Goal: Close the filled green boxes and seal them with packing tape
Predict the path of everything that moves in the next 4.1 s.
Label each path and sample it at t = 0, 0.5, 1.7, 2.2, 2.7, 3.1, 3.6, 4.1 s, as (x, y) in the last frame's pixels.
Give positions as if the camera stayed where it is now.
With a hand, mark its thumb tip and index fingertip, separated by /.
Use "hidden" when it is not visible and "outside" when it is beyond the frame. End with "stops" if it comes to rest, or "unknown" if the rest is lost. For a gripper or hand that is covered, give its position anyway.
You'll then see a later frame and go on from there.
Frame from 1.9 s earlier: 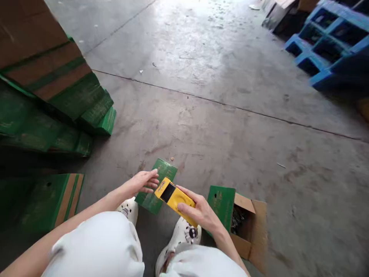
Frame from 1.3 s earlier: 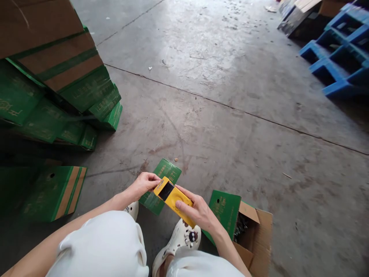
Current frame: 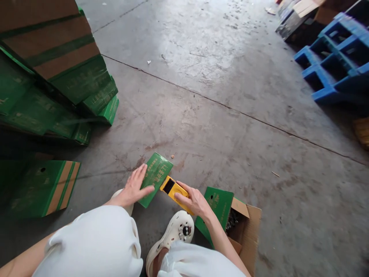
yellow tape dispenser: (176, 193) (152, 177) (160, 206) (164, 206) (160, 206) (157, 207) (155, 192) (142, 164)
green cardboard box: (154, 179) (141, 171) (141, 161) (141, 158) (141, 158) (139, 158) (138, 159) (130, 142)
left hand: (149, 183)/(146, 164) (132, 176)/(130, 155) (135, 176)/(132, 151) (135, 175)/(132, 149) (134, 175)/(132, 149) (136, 175)/(134, 150) (133, 176)/(136, 151) (124, 151)/(123, 134)
right hand: (177, 193)/(176, 182) (152, 176)/(154, 167) (162, 205)/(161, 192) (164, 206)/(164, 194) unknown

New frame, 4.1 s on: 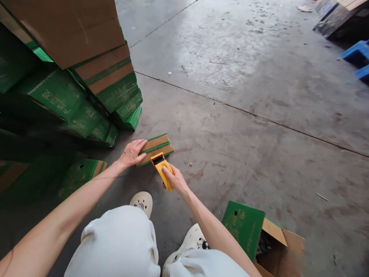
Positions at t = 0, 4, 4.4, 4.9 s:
yellow tape dispenser: (163, 171) (170, 177) (169, 173) (169, 172)
green cardboard box: (153, 149) (160, 153) (159, 148) (157, 147)
left hand: (146, 157)/(146, 141) (153, 155)/(152, 138) (152, 162)/(158, 140) (152, 162)/(159, 142)
right hand: (162, 167)/(160, 166) (167, 171)/(166, 174) (168, 170)/(166, 169) (164, 164)/(165, 169)

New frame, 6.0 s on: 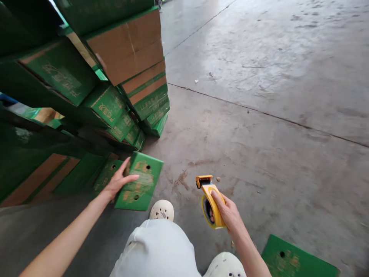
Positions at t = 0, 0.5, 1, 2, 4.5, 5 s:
yellow tape dispenser: (211, 202) (204, 207) (283, 256) outside stops
green cardboard box: (138, 182) (94, 179) (101, 177) stops
green cardboard box: (297, 263) (297, 263) (297, 263) outside (207, 226) (211, 224)
left hand: (136, 174)/(129, 157) (111, 185)/(99, 170) (155, 201)/(156, 184) outside (186, 232)/(187, 210) (186, 213)/(186, 202)
right hand: (209, 190)/(209, 195) (203, 195)/(203, 200) (292, 244)/(266, 238) outside (238, 271)/(245, 264) (237, 276)/(239, 273)

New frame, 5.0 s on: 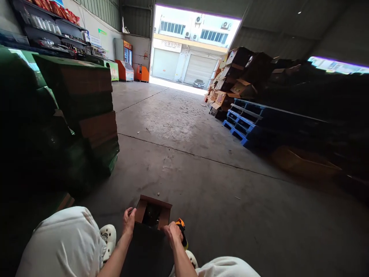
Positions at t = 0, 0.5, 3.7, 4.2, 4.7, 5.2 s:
yellow tape dispenser: (180, 230) (180, 230) (180, 230) (180, 230) (180, 230) (157, 194)
green cardboard box: (152, 217) (152, 215) (153, 205) (154, 208) (155, 208) (149, 205)
left hand: (135, 211)/(135, 206) (137, 224)/(139, 212) (142, 206)/(136, 202) (142, 207)/(138, 194) (143, 206)/(144, 197) (142, 205)/(143, 197)
right hand: (165, 230)/(166, 229) (162, 225)/(166, 224) (166, 197)/(170, 200) unknown

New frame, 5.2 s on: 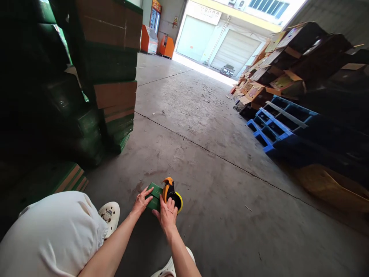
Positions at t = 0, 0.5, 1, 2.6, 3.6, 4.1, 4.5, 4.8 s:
yellow tape dispenser: (171, 195) (176, 200) (192, 225) outside (125, 252) outside outside outside
green cardboard box: (157, 199) (157, 199) (160, 213) (154, 231) stops
left hand: (150, 197)/(152, 188) (155, 219)/(164, 189) (146, 222)/(162, 199) (146, 239)/(156, 221) (144, 237)/(154, 219) (146, 206)/(146, 214) (148, 208)/(145, 213) (149, 208)/(146, 212)
right hand: (158, 211)/(160, 196) (157, 215)/(160, 197) (168, 218)/(169, 198) (160, 226)/(155, 213) unknown

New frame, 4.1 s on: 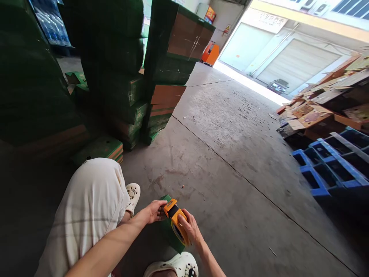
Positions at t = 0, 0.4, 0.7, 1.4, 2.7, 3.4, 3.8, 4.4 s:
yellow tape dispenser: (178, 221) (177, 221) (177, 221) (177, 220) (178, 224) (178, 224) (180, 227) (182, 229)
green cardboard box: (172, 226) (172, 226) (172, 226) (172, 226) (172, 226) (172, 226) (176, 228) (179, 232)
left hand: (169, 200)/(167, 207) (171, 202)/(166, 205) (172, 203)/(168, 206) (172, 202)/(166, 205) (154, 191)/(153, 194) (154, 202)/(154, 198) (164, 205)/(159, 200) (154, 224)/(175, 206)
right hand: (178, 213)/(180, 219) (177, 215)/(179, 220) (178, 215)/(179, 220) (176, 214)/(180, 221) (177, 217)/(181, 225) (176, 217)/(179, 223) (178, 219)/(180, 224) (176, 225)/(180, 226)

